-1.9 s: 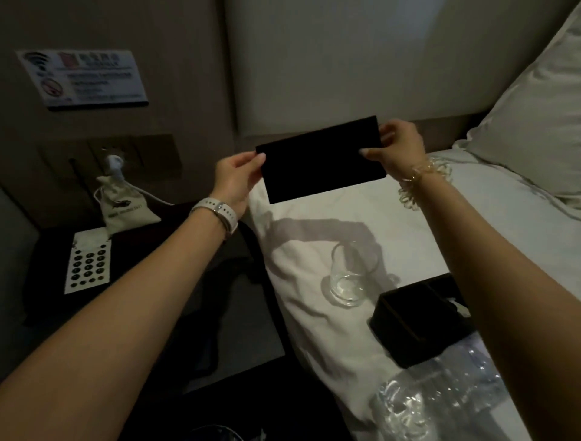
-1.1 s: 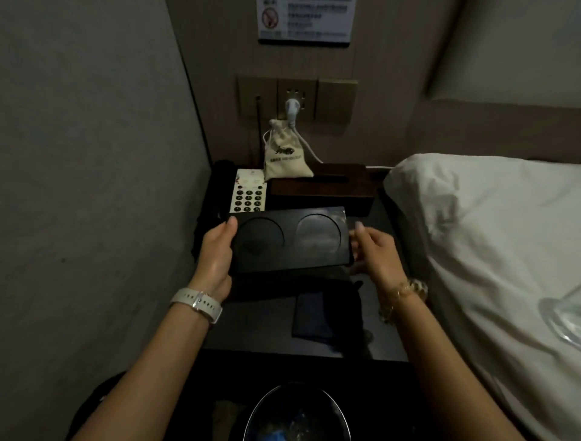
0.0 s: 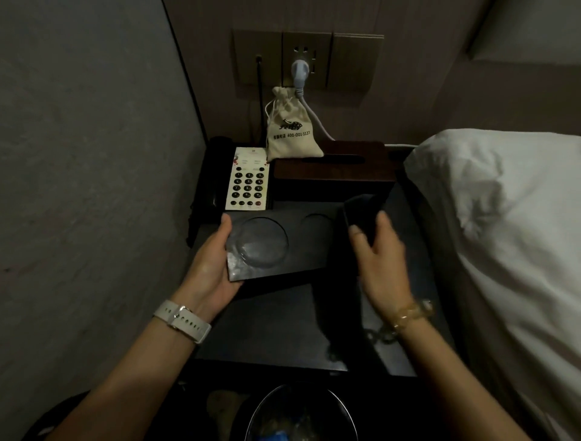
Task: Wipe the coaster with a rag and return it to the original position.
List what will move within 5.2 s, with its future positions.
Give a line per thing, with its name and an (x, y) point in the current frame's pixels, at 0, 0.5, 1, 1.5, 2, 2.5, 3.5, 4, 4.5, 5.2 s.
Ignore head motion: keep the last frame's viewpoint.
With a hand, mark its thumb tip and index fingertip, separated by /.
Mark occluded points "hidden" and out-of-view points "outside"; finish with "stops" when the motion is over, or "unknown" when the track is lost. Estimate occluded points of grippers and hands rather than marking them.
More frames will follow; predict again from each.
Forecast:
black rectangular two-cup coaster: (289, 239) (304, 243) (295, 228) (285, 224) (282, 221) (273, 226) (273, 229) (318, 229) (331, 229) (311, 228)
dark gray and purple rag: (356, 232) (300, 244) (258, 262) (287, 242) (253, 258) (315, 237) (334, 225) (346, 267) (308, 289) (341, 270)
left hand: (230, 214)/(257, 221) (243, 223)/(274, 224) (225, 206)/(265, 217) (226, 210)/(257, 211) (222, 209)/(250, 209) (213, 206)/(239, 206) (212, 209)/(233, 207) (255, 230)/(271, 223) (262, 210)/(278, 204) (257, 206)/(271, 207)
right hand: (351, 227)/(357, 212) (282, 268)/(287, 244) (258, 302)/(241, 262) (291, 268)/(281, 234) (265, 295)/(243, 251) (330, 227)/(316, 211) (340, 231)/(333, 212) (354, 223)/(325, 219) (320, 247)/(288, 245) (376, 243)/(370, 227)

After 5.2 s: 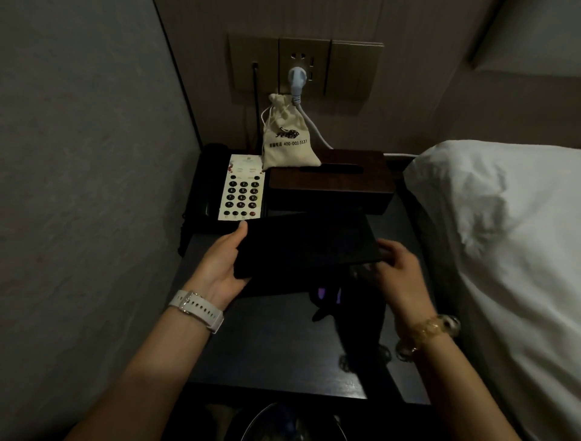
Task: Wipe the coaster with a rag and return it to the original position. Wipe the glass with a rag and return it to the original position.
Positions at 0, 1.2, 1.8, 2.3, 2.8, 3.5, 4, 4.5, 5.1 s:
black rectangular two-cup coaster: (307, 244) (322, 234) stops
dark gray and purple rag: (338, 286) (338, 292) (338, 292) (338, 284) (322, 296) (361, 381) stops
clear drinking glass: hidden hidden hidden hidden hidden outside outside outside (298, 284)
left hand: (250, 220)/(265, 221) (288, 249)/(276, 231) (289, 244)/(273, 223) (285, 247)/(272, 229) (313, 291)/(313, 284) (396, 342)/(393, 297) outside outside/(576, 307) (323, 297)/(283, 262)
right hand: (375, 261)/(369, 243) (355, 250)/(370, 225) (353, 254)/(364, 229) (344, 247)/(370, 236) (318, 298)/(333, 278) (425, 329)/(436, 282) outside outside (345, 265)/(357, 249)

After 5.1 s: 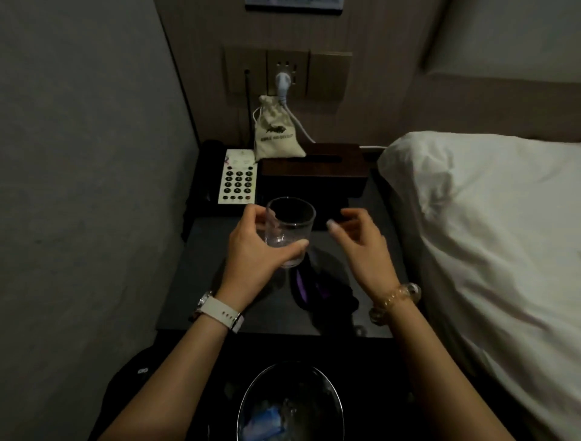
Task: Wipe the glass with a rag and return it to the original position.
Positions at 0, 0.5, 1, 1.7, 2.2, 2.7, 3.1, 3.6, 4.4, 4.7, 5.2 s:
dark gray and purple rag: (320, 291) (309, 274) (314, 275) (337, 236) (327, 232) (342, 215) (301, 221) (312, 227) (320, 225) (320, 225) (327, 224)
clear drinking glass: (289, 231) (280, 223) (275, 225) (279, 226) (289, 224) (281, 222) (280, 225) (296, 227) (304, 223) (305, 224) (310, 222)
left hand: (308, 242)/(277, 220) (296, 232)/(269, 213) (286, 228)/(266, 215) (284, 222)/(275, 218) (284, 216)/(289, 221) (280, 217)/(281, 217) (289, 224)/(269, 210) (296, 226)/(293, 212) (290, 226)/(289, 219) (298, 231)/(295, 223) (292, 225)/(295, 221)
right hand: (326, 221)/(336, 212) (302, 296)/(316, 259) (320, 278)/(325, 257) (336, 232)/(330, 232) (331, 221)/(323, 227) (345, 211)/(355, 217) (318, 208)/(302, 227) (321, 209)/(302, 203) (334, 205)/(298, 208) (335, 207)/(297, 210) (339, 205)/(302, 209)

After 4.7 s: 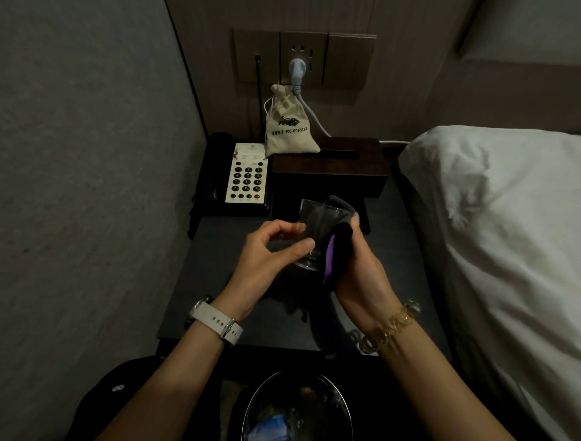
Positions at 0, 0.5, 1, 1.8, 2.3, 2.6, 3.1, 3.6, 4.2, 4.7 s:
dark gray and purple rag: (335, 240) (342, 239) (346, 237) (346, 254) (329, 258) (345, 246) (350, 243) (341, 248) (327, 298) (341, 315)
clear drinking glass: (318, 235) (323, 232) (326, 229) (318, 235) (304, 207) (300, 196) stops
left hand: (310, 243)/(306, 231) (304, 235)/(307, 229) (310, 240)/(308, 224) (330, 264)/(315, 218) (321, 226)/(298, 196) (317, 211)/(293, 187) (314, 210)/(290, 188) (306, 217)/(267, 179) (312, 299)/(305, 285) (324, 320)/(324, 303)
right hand: (352, 216)/(310, 217) (356, 214)/(314, 216) (361, 211)/(320, 211) (349, 222)/(315, 225) (326, 240)/(319, 234) (356, 230)/(333, 230) (373, 229)/(347, 223) (369, 228)/(338, 227) (343, 292)/(341, 288) (360, 317)/(361, 300)

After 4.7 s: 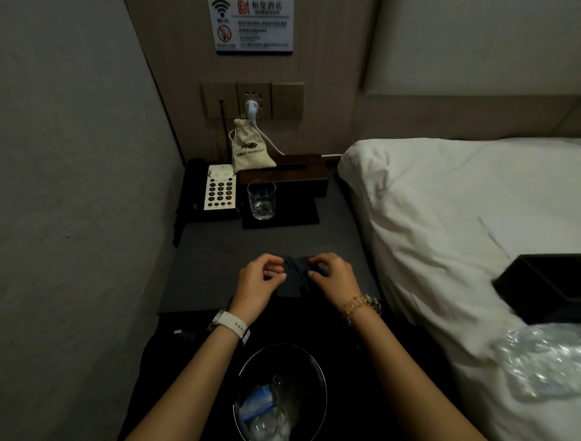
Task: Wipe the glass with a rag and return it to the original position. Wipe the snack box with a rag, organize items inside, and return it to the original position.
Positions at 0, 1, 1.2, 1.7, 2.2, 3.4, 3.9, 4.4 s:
dark gray and purple rag: (298, 275) (290, 278) (290, 278) (290, 278) hidden (294, 217) (275, 212) (264, 222)
dark two-compartment snack box: (546, 286) outside (579, 282) (431, 220) (294, 215) (241, 222) (248, 239) (267, 264)
left hand: (284, 277)/(283, 265) (516, 309)/(491, 279) (504, 285)/(499, 280) (386, 221)/(402, 235) (264, 229)/(274, 232) (198, 208)/(208, 209) (210, 212)/(223, 215) (239, 221)/(249, 230)
right hand: (310, 273)/(311, 263) (528, 288)/(545, 285) (527, 280)/(539, 278) (393, 241)/(391, 235) (265, 241)/(264, 236) (292, 228)/(301, 227) (276, 213)/(264, 216) (259, 244)/(253, 231)

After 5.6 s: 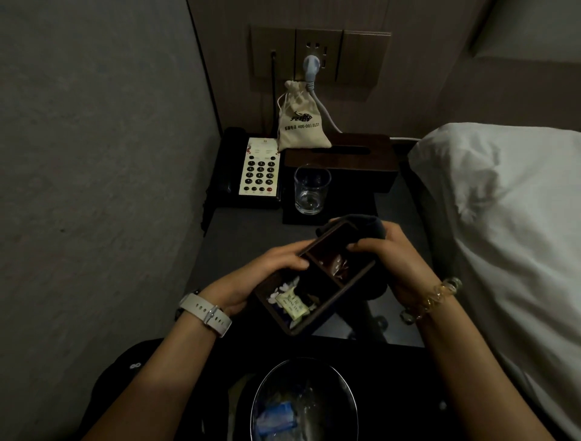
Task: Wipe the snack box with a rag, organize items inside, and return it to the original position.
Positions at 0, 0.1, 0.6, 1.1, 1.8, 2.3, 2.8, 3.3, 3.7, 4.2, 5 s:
dark gray and purple rag: (368, 232) (376, 226) (386, 218) (363, 237) (366, 221) (382, 233) (391, 224) (380, 235) (369, 288) (360, 286) (393, 274)
dark two-compartment snack box: (316, 275) (321, 260) (326, 224) (324, 259) (330, 239) (327, 275) (330, 222) (319, 237) (317, 257) (294, 244) (298, 264)
left hand: (306, 265)/(328, 247) (298, 237)/(312, 232) (290, 219)/(295, 210) (285, 238)/(299, 241) (322, 246)/(325, 217) (311, 275)/(336, 255) (302, 221)/(304, 217) (276, 228)/(293, 227) (275, 230)/(290, 238) (246, 224)/(262, 230) (256, 249)/(267, 253)
right hand: (348, 247)/(335, 224) (357, 241)/(347, 217) (370, 207)/(357, 205) (342, 240)/(325, 236) (346, 218)/(350, 194) (355, 245)/(338, 223) (370, 215)/(369, 200) (391, 201)/(344, 201) (352, 230)/(326, 239) (339, 231)/(322, 250) (311, 275)/(298, 263)

